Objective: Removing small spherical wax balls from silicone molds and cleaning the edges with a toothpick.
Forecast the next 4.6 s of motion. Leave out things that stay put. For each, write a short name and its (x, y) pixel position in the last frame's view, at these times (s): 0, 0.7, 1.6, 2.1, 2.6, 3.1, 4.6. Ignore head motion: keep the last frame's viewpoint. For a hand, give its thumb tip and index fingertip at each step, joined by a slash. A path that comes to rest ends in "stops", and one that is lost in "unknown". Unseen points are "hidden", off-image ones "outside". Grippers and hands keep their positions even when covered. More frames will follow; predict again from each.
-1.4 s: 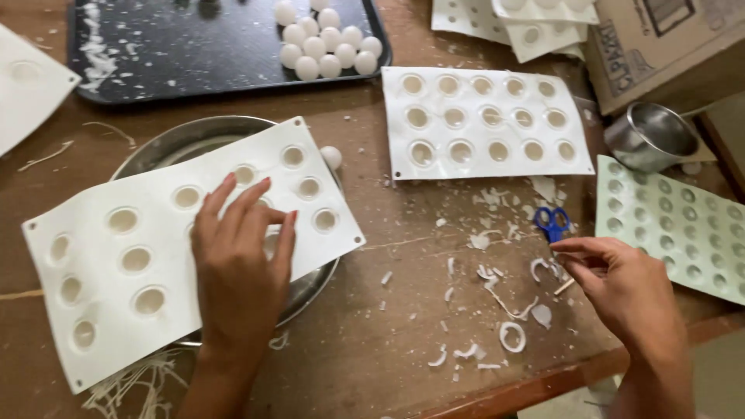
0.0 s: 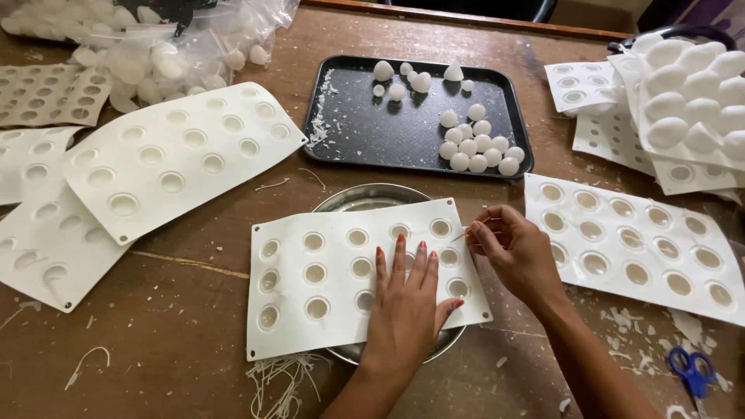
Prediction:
wooden toothpick: (462, 235) (462, 236) (447, 239) (456, 241) (457, 246) (455, 246) hidden
left hand: (462, 303)/(432, 251) (464, 303)/(433, 254) (462, 307)/(434, 258) (451, 287)/(432, 250) (436, 275)/(425, 246) (437, 275)/(417, 243) (409, 258)/(397, 234)
right hand: (476, 227)/(475, 224) (474, 228)/(475, 229) (451, 233)/(454, 229) (464, 232)/(464, 231) (469, 239)/(471, 235) (462, 238)/(467, 234) (439, 237)/(431, 223)

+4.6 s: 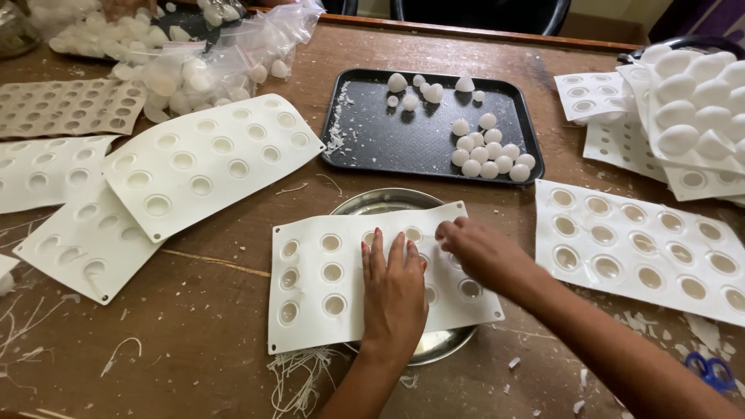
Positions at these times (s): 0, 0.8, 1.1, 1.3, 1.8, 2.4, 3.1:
wooden toothpick: hidden hidden hidden (450, 234) (444, 244) (444, 251) (443, 252)
left hand: (420, 266)/(408, 243) (421, 259)/(401, 234) (431, 269)/(409, 245) (431, 271)/(410, 249) (437, 271)/(416, 244) (440, 270)/(414, 244) (443, 272)/(416, 244)
right hand: (450, 246)/(441, 233) (401, 155)/(394, 155) (451, 209)/(440, 208) (461, 228)/(453, 220) (455, 245)/(456, 237) (460, 251)/(456, 245) (454, 257)/(454, 251)

